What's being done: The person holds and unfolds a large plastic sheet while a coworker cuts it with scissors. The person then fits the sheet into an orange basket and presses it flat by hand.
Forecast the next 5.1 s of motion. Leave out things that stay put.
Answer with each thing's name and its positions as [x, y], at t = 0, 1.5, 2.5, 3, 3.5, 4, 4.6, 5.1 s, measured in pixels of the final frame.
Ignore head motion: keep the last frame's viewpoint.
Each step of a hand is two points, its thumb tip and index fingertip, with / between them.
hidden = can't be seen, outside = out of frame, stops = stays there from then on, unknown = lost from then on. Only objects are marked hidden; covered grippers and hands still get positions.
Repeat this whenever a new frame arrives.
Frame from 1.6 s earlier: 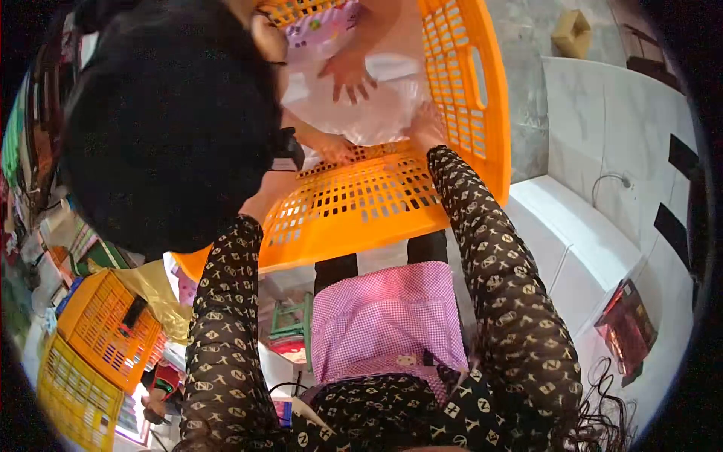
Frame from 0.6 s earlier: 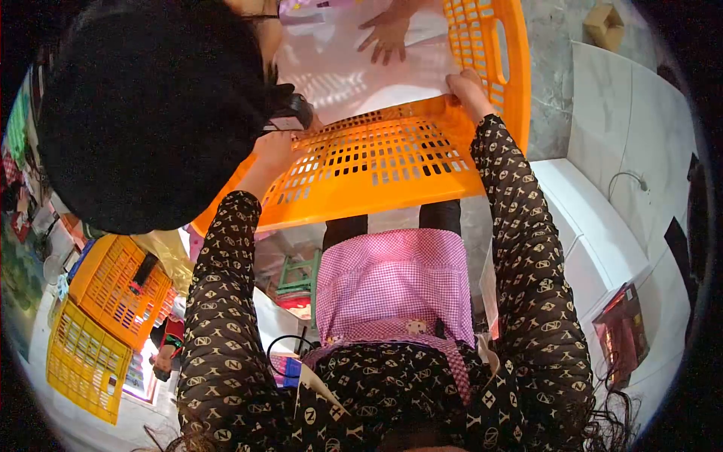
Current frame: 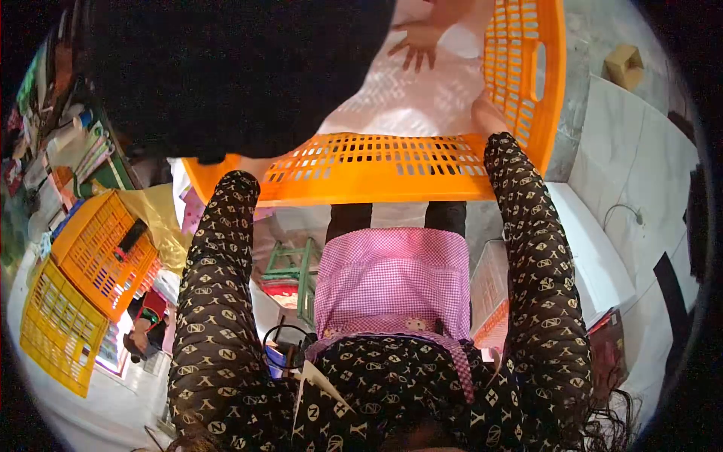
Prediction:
small white-backed pink plastic liner sheet: [407, 90] [343, 71] [339, 48] [324, 72] [357, 71] [358, 62] [351, 56] [361, 82]
left hand: [295, 146]/[291, 131] [213, 181]/[196, 171] [212, 181]/[201, 170] [209, 182]/[197, 168] [272, 115]/[275, 104] [279, 127]/[282, 116] [273, 127]/[273, 124] [281, 135]/[277, 127]
right hand: [479, 103]/[484, 91] [345, 122]/[339, 104] [299, 121]/[289, 110] [328, 71]/[319, 53] [456, 129]/[445, 106] [478, 129]/[468, 115] [475, 127]/[475, 122] [464, 128]/[463, 123]

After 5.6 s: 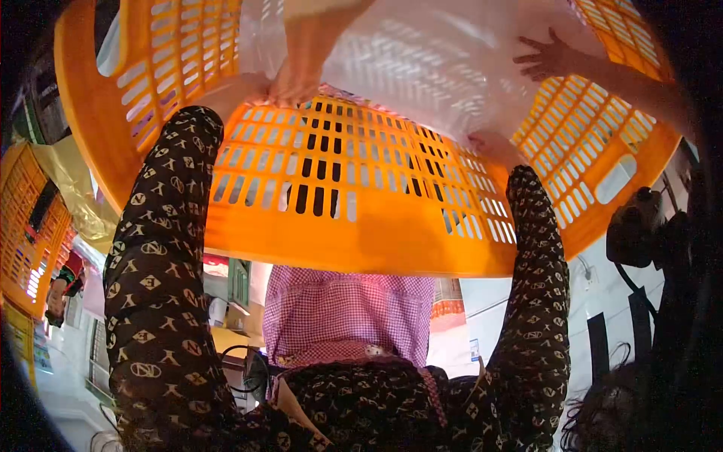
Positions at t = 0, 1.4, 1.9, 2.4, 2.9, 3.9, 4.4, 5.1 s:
small white-backed pink plastic liner sheet: [407, 56] [401, 53] [399, 51] [406, 8] [403, 8] outside [441, 21] [432, 33]
left hand: [269, 99]/[264, 90] [257, 104]/[261, 99] [299, 91]/[301, 84] [300, 62]/[297, 61] [314, 40]/[313, 6] unknown
right hand: [475, 145]/[471, 134] [473, 143]/[473, 142] [476, 139]/[475, 135] [457, 96]/[455, 93] outside unknown

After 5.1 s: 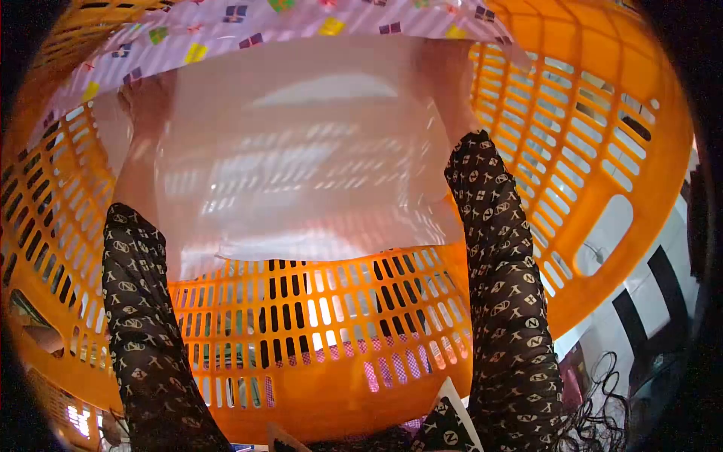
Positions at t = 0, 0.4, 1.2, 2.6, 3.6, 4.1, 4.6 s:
small white-backed pink plastic liner sheet: [296, 136] [289, 132] [298, 111] [320, 160] [332, 169] [318, 184] [310, 167]
left hand: [171, 68]/[145, 61] [172, 78]/[151, 60] [255, 225]/[260, 204] [174, 65]/[169, 48] [275, 244]/[270, 231] [246, 263]/[240, 236] [259, 247]/[256, 217]
right hand: [427, 38]/[441, 39] [427, 43]/[435, 39] [405, 185]/[395, 182] [452, 76]/[451, 67] [432, 239]/[432, 224] [425, 247]/[424, 241] [411, 224]/[410, 220]

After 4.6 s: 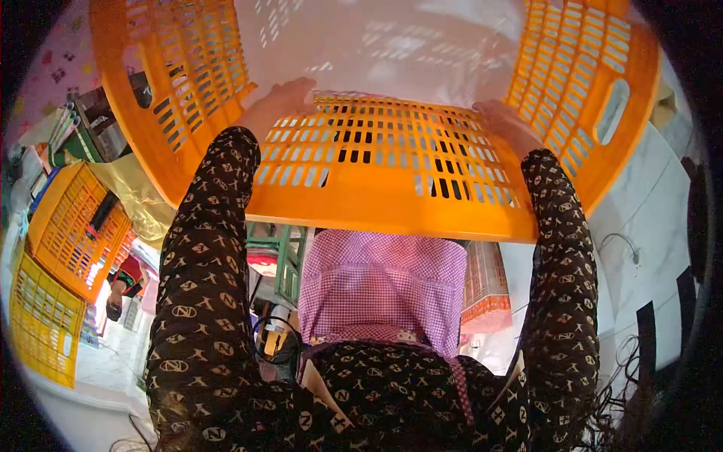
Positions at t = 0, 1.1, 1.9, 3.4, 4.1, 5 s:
small white-backed pink plastic liner sheet: [378, 34] [376, 49] [367, 68] [379, 57] [387, 50] [381, 58]
left hand: [311, 111]/[312, 82] [295, 113]/[290, 112] [270, 128]/[274, 123] [328, 103]/[314, 84] [330, 110]/[320, 94] [331, 65]/[326, 47]
right hand: [481, 114]/[480, 112] [493, 107]/[483, 105] [493, 148]/[490, 143] [482, 143]/[481, 142] [455, 109]/[451, 97] outside

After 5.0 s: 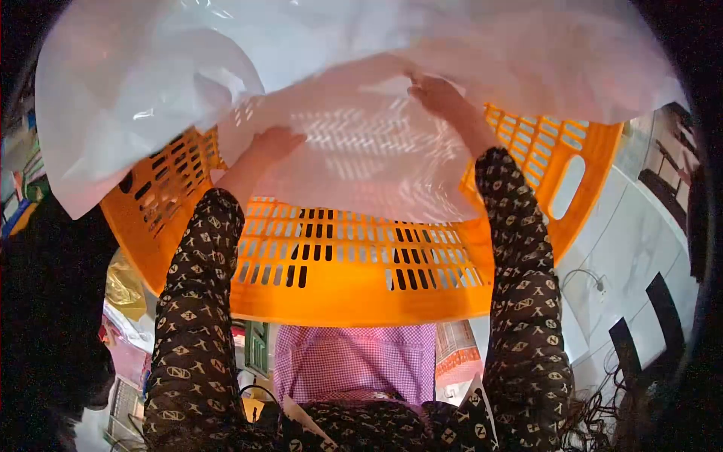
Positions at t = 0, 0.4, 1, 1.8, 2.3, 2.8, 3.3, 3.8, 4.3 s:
small white-backed pink plastic liner sheet: [350, 147] [373, 186] [373, 186] [340, 104] [338, 110] [344, 93] [337, 134] [339, 146] hidden

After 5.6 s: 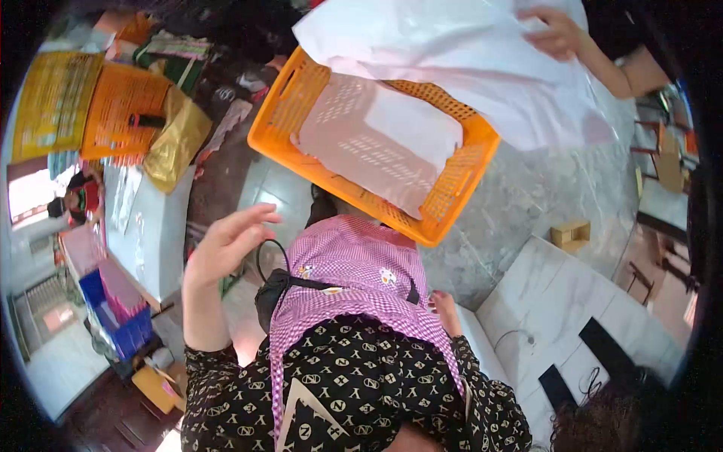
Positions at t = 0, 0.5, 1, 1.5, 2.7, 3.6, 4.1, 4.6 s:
large white-backed pink plastic sheet: [463, 56] [463, 56] [463, 56] [463, 56] [378, 75] [458, 89] [489, 83] [277, 126]
left hand: [259, 231]/[271, 210] [281, 221]/[281, 209] [286, 179]/[287, 167] [302, 141]/[304, 130] [303, 52]/[313, 48] [317, 85]/[331, 85] [273, 72]/[290, 70] [252, 140]/[263, 137]
right hand: [433, 295]/[430, 295] [403, 190]/[402, 184] [383, 192]/[381, 188] [396, 173]/[399, 168] [444, 177]/[450, 166] [539, 299]/[539, 294] [553, 347]/[553, 344] unknown

